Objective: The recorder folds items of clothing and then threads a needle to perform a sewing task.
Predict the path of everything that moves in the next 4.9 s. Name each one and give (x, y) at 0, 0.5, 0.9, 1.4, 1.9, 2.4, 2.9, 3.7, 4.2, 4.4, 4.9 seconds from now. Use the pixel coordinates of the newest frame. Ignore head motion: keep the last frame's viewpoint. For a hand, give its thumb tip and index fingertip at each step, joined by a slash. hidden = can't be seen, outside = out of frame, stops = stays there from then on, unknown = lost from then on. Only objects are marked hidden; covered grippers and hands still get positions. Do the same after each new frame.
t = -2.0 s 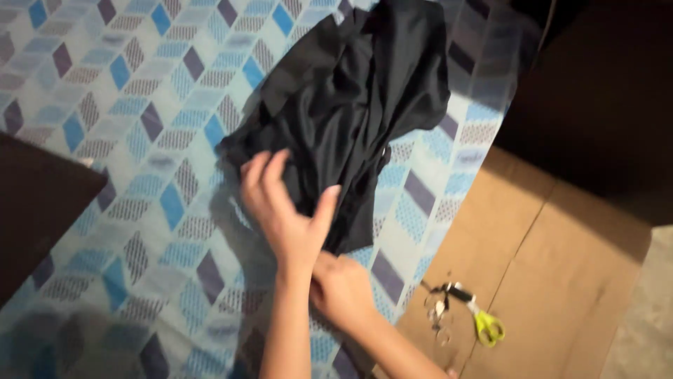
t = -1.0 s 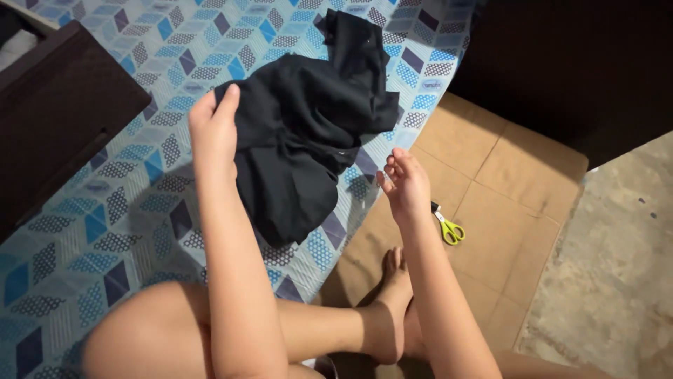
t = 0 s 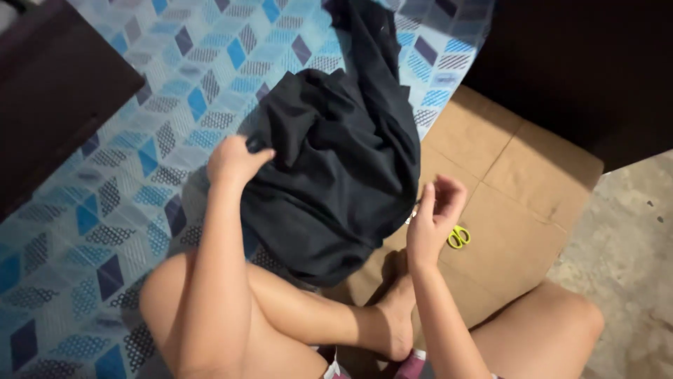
black garment: (336, 163) (372, 170) (308, 223) (292, 242) (286, 200) (274, 236) (278, 228) (269, 215) (310, 199) (316, 193) (339, 184)
left hand: (273, 150)/(249, 140) (340, 218)/(340, 200) (331, 197)/(328, 182) (317, 201)/(315, 190) (299, 211)/(296, 201) (302, 213)/(296, 203) (302, 206)/(295, 197) (307, 201)/(294, 187) (286, 286)/(269, 264) (252, 300)/(234, 281) (333, 118)/(323, 122)
right hand: (431, 189)/(436, 185) (391, 170)/(377, 163) outside/(175, 330) (314, 246)/(325, 216) (326, 285)/(320, 249) (350, 199)/(346, 194) (291, 321)/(285, 295) (365, 187)/(367, 161) (389, 121)/(392, 110) (396, 117)/(399, 111) (401, 111)/(409, 102)

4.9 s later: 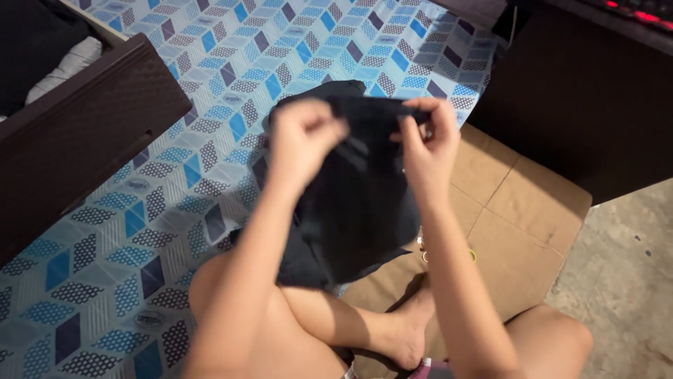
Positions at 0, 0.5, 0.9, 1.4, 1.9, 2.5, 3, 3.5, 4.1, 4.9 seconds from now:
black garment: (347, 184) (353, 177) (337, 178) (289, 165) (319, 210) stops
left hand: (342, 122)/(333, 126) (323, 147)/(327, 130) (301, 171)/(310, 162) (243, 136)/(248, 131) (424, 252)/(430, 236) (423, 248)/(426, 242) (419, 245)/(423, 240) (452, 239)/(451, 231) (457, 235)/(454, 225) (454, 235)/(450, 230)
right hand: (400, 115)/(406, 106) (391, 147)/(394, 142) (370, 179)/(366, 172) (288, 182)/(294, 145) (454, 228)/(453, 219) (460, 241)/(465, 233) (454, 253)/(457, 251) (467, 247)/(468, 245) (486, 225)/(484, 225) (480, 230)/(486, 230)

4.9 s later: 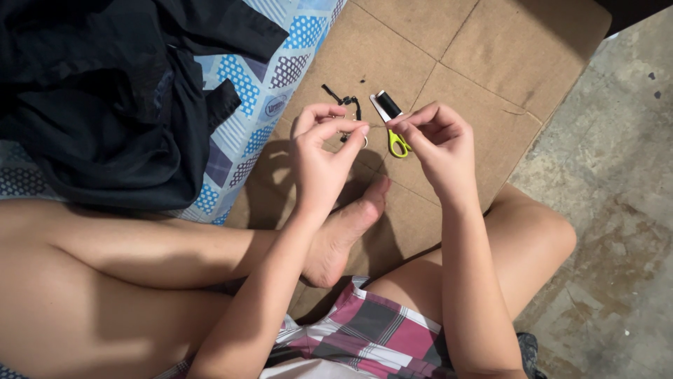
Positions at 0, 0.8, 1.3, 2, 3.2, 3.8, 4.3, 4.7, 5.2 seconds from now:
black thread spool: (388, 104) (388, 104) (395, 112) (398, 102) (381, 128) (381, 128) (387, 124) (387, 126) (340, 131)
metal key rings with charms: (351, 128) (351, 128) (351, 128) (360, 134) (373, 129) (362, 114) (361, 116) (361, 111) (361, 111)
left hand: (363, 132)/(359, 125) (341, 141)/(338, 111) (336, 148)/(338, 133) (346, 133)/(345, 139) (358, 126)/(361, 124) (351, 116)/(352, 106) (359, 150)/(341, 98) (371, 140)/(374, 109) (343, 128)/(338, 117)
right hand: (403, 124)/(410, 126) (431, 119)/(431, 122) (394, 128)/(406, 124) (399, 120)/(407, 117) (391, 132)/(387, 133) (387, 139)/(393, 129) (388, 139)/(392, 137) (394, 136)/(387, 142) (379, 137)/(382, 140)

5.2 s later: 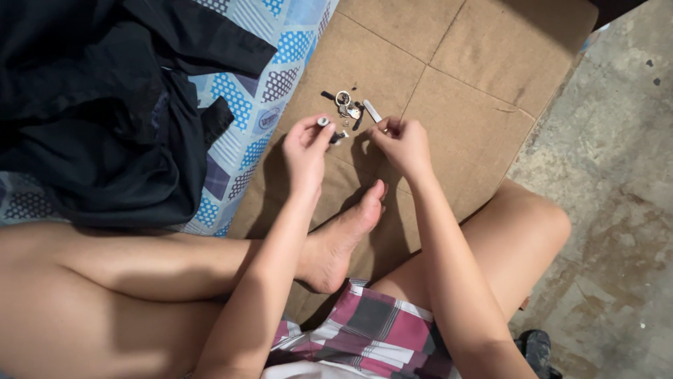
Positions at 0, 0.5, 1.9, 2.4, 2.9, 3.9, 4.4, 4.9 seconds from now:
yellow-green scissors: (380, 122) (376, 129) (360, 128) stops
black thread spool: (329, 131) (331, 141) (377, 175) (377, 175) (355, 150) (357, 124) (357, 129) (354, 136)
short piece of black thread: hidden hidden (354, 151) (362, 70) stops
left hand: (334, 128)/(329, 117) (327, 139)/(325, 130) (352, 139)/(353, 141) (326, 125)/(322, 109) (360, 155)/(363, 148) (350, 138)/(351, 133) (325, 127)/(329, 125) (337, 134)/(338, 133)
right hand: (373, 132)/(376, 135) (382, 135)/(392, 129) (369, 149)/(369, 150) (382, 185)/(375, 169) (365, 161)/(366, 148) (370, 141)/(362, 148) (369, 144)/(365, 147) (360, 154)/(373, 155)

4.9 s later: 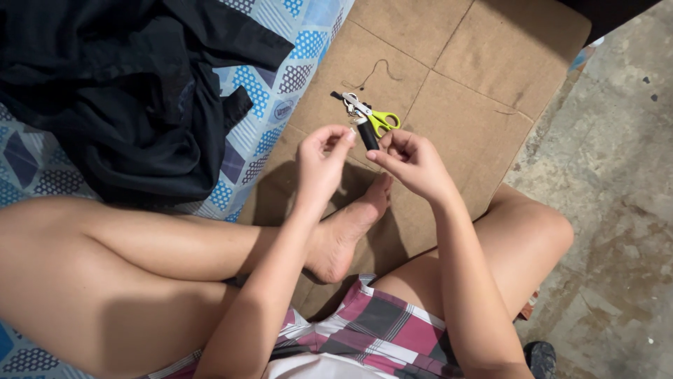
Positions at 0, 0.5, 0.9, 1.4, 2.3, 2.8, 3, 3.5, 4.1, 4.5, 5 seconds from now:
black thread spool: (367, 136) (398, 124) (392, 166) (387, 156) stops
sewing needle: hidden hidden hidden hidden hidden hidden (365, 165) (375, 169) (385, 173) (384, 172) (378, 176)
left hand: (350, 135)/(351, 134) (311, 126)/(315, 127) (319, 130)/(323, 129) (349, 147)/(348, 149) (374, 154)/(365, 127) (362, 159)/(357, 153) (353, 164)/(348, 156) (375, 181)/(379, 156) (376, 174)/(379, 164) (375, 173)/(377, 167) (371, 174)/(373, 171)
right hand: (371, 156)/(384, 157) (409, 132)/(413, 126) (402, 175)/(402, 164) (364, 161)/(363, 133) (370, 153)/(372, 147) (370, 169)/(373, 156) (389, 172)/(389, 165) (387, 176)/(390, 171) (397, 172)/(394, 173) (389, 178)/(384, 159) (388, 182)/(387, 177)

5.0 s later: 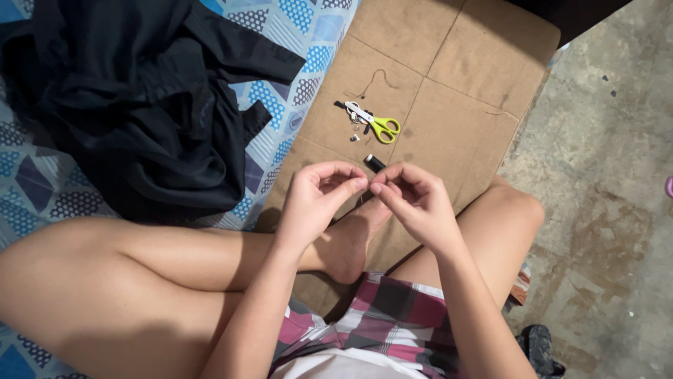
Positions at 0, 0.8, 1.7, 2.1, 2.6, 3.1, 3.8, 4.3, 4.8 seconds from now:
black thread spool: (374, 163) (374, 163) (374, 163) (374, 163) (374, 163) (374, 163) (374, 163) (353, 217) (348, 185)
sewing needle: (368, 183) (324, 171) (323, 177) (321, 178) (321, 183) (319, 181) (335, 167) stops
left hand: (361, 182)/(363, 179) (321, 170)/(322, 168) (323, 177)/(319, 177) (320, 179)/(318, 178) (319, 184)/(317, 183) (318, 183)/(314, 184) (337, 208)/(331, 183) (339, 222)/(339, 217) (340, 196)/(337, 185)
right hand: (378, 188)/(377, 184) (423, 186)/(425, 180) (479, 167)/(479, 148) (403, 162)/(411, 148) (374, 146)/(383, 145) (416, 135)/(415, 136) (444, 154)/(446, 157) (366, 189)/(364, 173) (356, 194)/(346, 179)

